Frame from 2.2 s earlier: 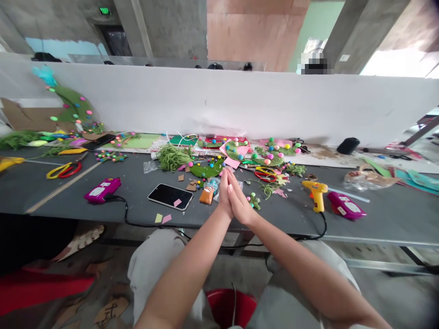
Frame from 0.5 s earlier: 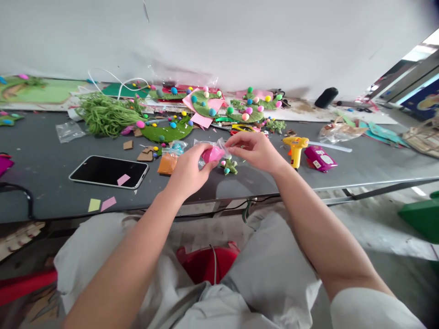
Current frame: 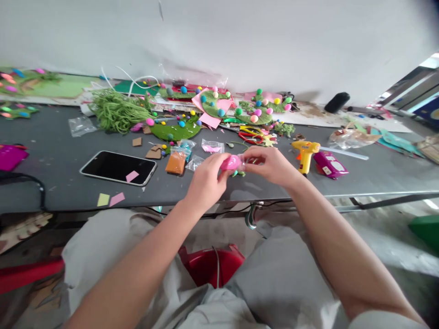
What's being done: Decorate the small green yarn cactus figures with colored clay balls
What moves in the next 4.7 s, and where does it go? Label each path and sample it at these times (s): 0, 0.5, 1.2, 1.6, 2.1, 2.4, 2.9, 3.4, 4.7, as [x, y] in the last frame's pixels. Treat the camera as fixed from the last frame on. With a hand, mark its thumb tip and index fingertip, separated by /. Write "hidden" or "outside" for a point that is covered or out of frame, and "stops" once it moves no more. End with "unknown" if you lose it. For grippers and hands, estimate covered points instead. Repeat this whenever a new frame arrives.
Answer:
small bag of pink clay: [232, 164] [235, 165] [222, 133] stops
small bag of orange clay: [176, 162] [176, 162] [180, 163] [186, 149] [214, 160] [214, 164] [215, 164] [173, 161] [173, 161]
small lump of pink-orange clay: hidden hidden [253, 137] [235, 150] hidden hidden hidden [232, 147] [232, 152]
left hand: [229, 169]/[234, 158] [231, 172]/[239, 161] [185, 155]/[170, 149] [190, 154]/[185, 146] [217, 164]/[221, 155] [219, 169]/[222, 157] [221, 168]/[224, 159] [208, 157]/[209, 141] [224, 154]/[220, 150]
right hand: [238, 167]/[237, 164] [241, 167]/[244, 172] [253, 137]/[248, 143] [235, 149]/[229, 149] [227, 159]/[222, 156] [225, 167]/[221, 159] [229, 158]/[229, 164] [234, 148]/[229, 145] [239, 147]/[237, 148]

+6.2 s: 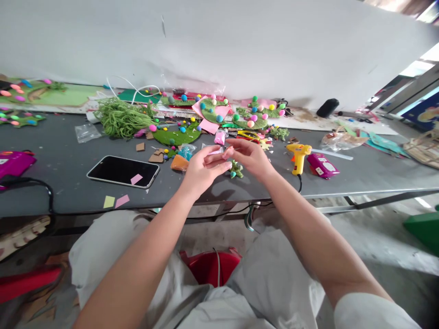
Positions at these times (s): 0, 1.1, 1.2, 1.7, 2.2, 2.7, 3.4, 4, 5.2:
left hand: [234, 164]/[223, 148] [229, 160]/[219, 150] [231, 163]/[220, 148] [231, 162]/[220, 147] [227, 157]/[220, 150] [228, 158]/[220, 154] [226, 157]/[216, 145] [230, 161]/[220, 145] [235, 166]/[223, 146]
right hand: [227, 151]/[224, 143] [229, 141]/[228, 145] [225, 147]/[223, 143] [230, 141]/[228, 142] [229, 142]/[228, 148] [225, 146]/[225, 153] [231, 140]/[229, 146] [238, 138]/[235, 144] [225, 157]/[223, 152]

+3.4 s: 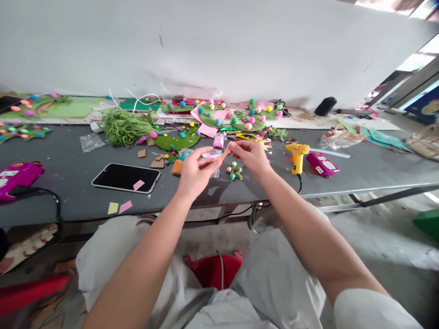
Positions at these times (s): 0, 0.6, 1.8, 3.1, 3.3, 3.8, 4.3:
left hand: [224, 161]/[215, 149] [228, 165]/[218, 149] [233, 169]/[221, 150] [230, 165]/[219, 147] [233, 170]/[219, 147] stops
right hand: [229, 143]/[228, 150] [235, 142]/[233, 147] [223, 160]/[221, 156] [223, 153]/[222, 160] [228, 148]/[224, 152] [230, 145]/[227, 150] [229, 147]/[228, 150]

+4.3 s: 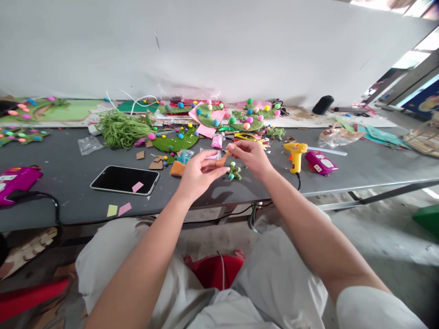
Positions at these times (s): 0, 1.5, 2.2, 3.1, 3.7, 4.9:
left hand: [231, 169]/[219, 154] [229, 167]/[217, 151] [225, 161]/[213, 150] [219, 157]/[216, 153] [218, 157]/[214, 156] [225, 161]/[214, 151]
right hand: [227, 148]/[226, 151] [215, 160]/[215, 162] [228, 146]/[228, 150] [219, 172]/[214, 153] [223, 157]/[219, 159] [215, 161]/[215, 160]

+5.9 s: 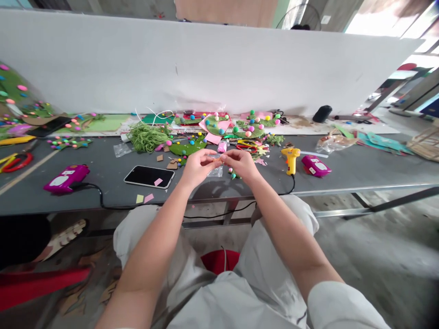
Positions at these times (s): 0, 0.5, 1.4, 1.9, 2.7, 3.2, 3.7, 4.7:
small lump of pink-orange clay: [222, 159] [220, 161] [220, 163] [220, 165] [216, 172] [214, 177] hidden hidden
left hand: [224, 162]/[217, 155] [223, 166]/[219, 153] [218, 161]/[215, 156] [216, 161]/[217, 163] [198, 161]/[217, 156] [197, 159]/[218, 155] [197, 160]/[215, 154] [192, 160]/[211, 154]
right hand: [220, 156]/[221, 158] [216, 161]/[217, 162] [217, 167]/[217, 155] [224, 159]/[226, 167] [211, 193]/[209, 172] [210, 199]/[210, 172] [211, 203]/[206, 172] [201, 201]/[201, 172]

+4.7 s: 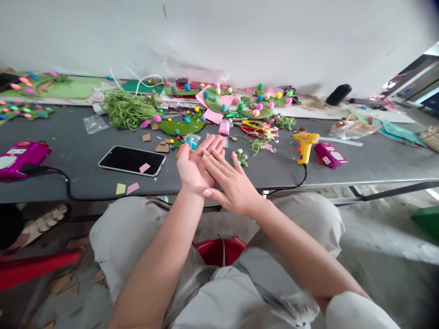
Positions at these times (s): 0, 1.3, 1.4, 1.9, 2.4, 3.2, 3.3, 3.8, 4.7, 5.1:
small lump of pink-orange clay: hidden [210, 162] [211, 163] [214, 167] [233, 163] [233, 160] [236, 161] [235, 160] [234, 156] [235, 156]
left hand: [189, 142]/[213, 135] [184, 139]/[209, 134] [185, 139]/[209, 134] [201, 142]/[223, 139] [236, 155]/[234, 153] [237, 158]/[233, 157] [238, 158]/[233, 157] [238, 157]/[235, 156] [231, 155]/[228, 152] [235, 156]/[231, 153]
right hand: [201, 198]/[201, 159] [207, 196]/[204, 157] [206, 200]/[200, 162] [216, 173]/[209, 164] [233, 166]/[228, 161] [235, 162]/[236, 166] [238, 157]/[242, 172] [239, 156]/[238, 168] [253, 146]/[255, 157] [244, 154]/[244, 162]

